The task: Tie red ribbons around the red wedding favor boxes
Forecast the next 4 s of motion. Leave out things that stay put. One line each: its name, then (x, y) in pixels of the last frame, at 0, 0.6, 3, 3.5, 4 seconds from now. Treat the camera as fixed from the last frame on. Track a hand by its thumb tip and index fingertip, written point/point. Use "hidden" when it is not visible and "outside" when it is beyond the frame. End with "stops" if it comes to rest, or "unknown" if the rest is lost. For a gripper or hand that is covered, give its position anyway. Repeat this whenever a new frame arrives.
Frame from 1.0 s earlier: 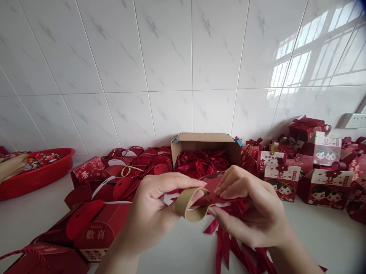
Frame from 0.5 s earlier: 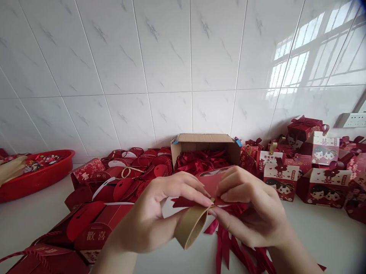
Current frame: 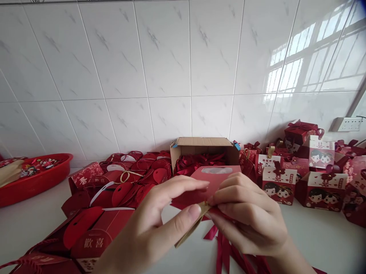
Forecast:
plain dark red favor box: (207, 187) (211, 188) hidden (343, 220) (343, 220)
gold handle strap: (193, 224) (194, 224) hidden (350, 186) (350, 186)
red floral favor box: (86, 177) (86, 177) hidden hidden (125, 141)
left hand: (195, 206)/(209, 190) (201, 213)/(215, 198) unknown

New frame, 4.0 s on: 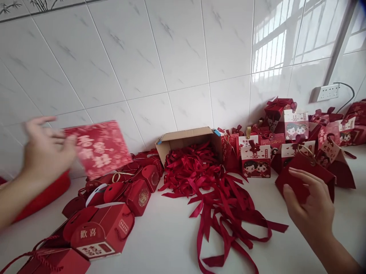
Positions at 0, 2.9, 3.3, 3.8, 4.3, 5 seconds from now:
red floral favor box: (100, 148) hidden hidden hidden (135, 237) (167, 202)
red satin ribbon: hidden hidden hidden hidden (191, 154) (187, 161)
right hand: (286, 183)/(289, 172) (211, 178)/(210, 174) (207, 184)/(207, 183) (184, 157)/(186, 155) (190, 150)/(191, 151) (189, 161)/(186, 158)

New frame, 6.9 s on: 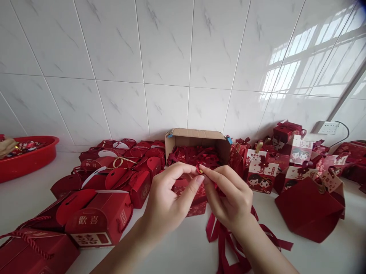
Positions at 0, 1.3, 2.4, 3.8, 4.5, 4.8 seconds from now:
red floral favor box: (192, 198) (192, 198) (194, 192) (216, 185) (211, 190) (208, 188)
red satin ribbon: (200, 170) (202, 183) (217, 188) (210, 191) (199, 180) (195, 178)
left hand: (201, 178)/(202, 176) (195, 181)/(196, 186) (190, 177)/(189, 176) (200, 196)/(213, 193) (197, 183)/(194, 172) (184, 188)/(193, 162)
right hand: (207, 181)/(199, 166) (204, 186)/(202, 183) (212, 197)/(215, 197) (212, 190)/(226, 172) (212, 174)/(228, 178) (212, 178)/(227, 182)

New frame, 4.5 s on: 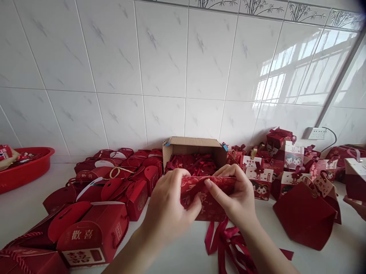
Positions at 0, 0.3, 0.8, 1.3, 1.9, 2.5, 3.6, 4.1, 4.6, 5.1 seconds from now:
red floral favor box: (207, 197) (204, 195) (201, 197) (199, 203) (201, 198) (203, 199) (212, 192) (210, 189) (202, 199) (195, 225)
red satin ribbon: (196, 187) (192, 186) (188, 188) (178, 203) (187, 217) (186, 232) (194, 246) (197, 220) (191, 188) (187, 188)
left hand: (194, 191)/(191, 180) (182, 196)/(190, 170) (167, 192)/(179, 196) unknown
right hand: (208, 181)/(223, 184) (208, 185)/(222, 189) (205, 194)/(218, 199) (206, 220)/(219, 225) (206, 224)/(216, 231) (209, 226)/(217, 241) (211, 221)/(223, 247) (215, 205)/(224, 220) (203, 195)/(214, 198) (190, 198)/(189, 195)

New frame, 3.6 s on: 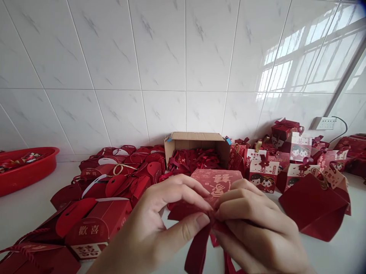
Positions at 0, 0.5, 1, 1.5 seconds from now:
red floral favor box: (216, 186) (213, 183) (204, 194) (199, 220)
red satin ribbon: (198, 244) (201, 216) (194, 183) (189, 182)
left hand: (203, 214)/(213, 216) (200, 213)/(206, 207) (200, 185)/(202, 184) (195, 184)/(193, 186)
right hand: (216, 217)/(229, 244) (219, 200)/(230, 216) (207, 189)/(218, 193) (193, 193)/(192, 190)

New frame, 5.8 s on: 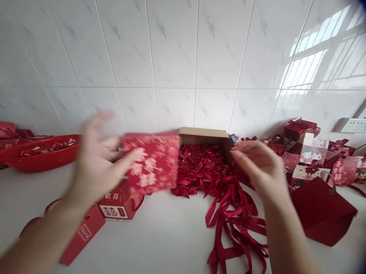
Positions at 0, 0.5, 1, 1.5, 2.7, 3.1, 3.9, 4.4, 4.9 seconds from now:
red floral favor box: (152, 162) (176, 193) (175, 208) (174, 208) (184, 196) (182, 190) stops
red satin ribbon: hidden hidden hidden (185, 156) (193, 147) (200, 160) (193, 171) (194, 176) (195, 171)
left hand: (152, 158)/(128, 129) (170, 181)/(159, 160) (171, 194)/(173, 195) (171, 196)/(173, 197) (181, 180)/(178, 169) (191, 166)/(194, 170) (190, 168)/(193, 177) (191, 173)/(193, 179) (188, 170)/(194, 174)
right hand: (233, 156)/(235, 147) (186, 182)/(186, 181) (185, 177)/(184, 185) (180, 155)/(182, 153) (195, 150)/(196, 144) (208, 167)/(205, 158) (195, 173)/(192, 162) (194, 178)/(198, 177) (195, 174)/(198, 174)

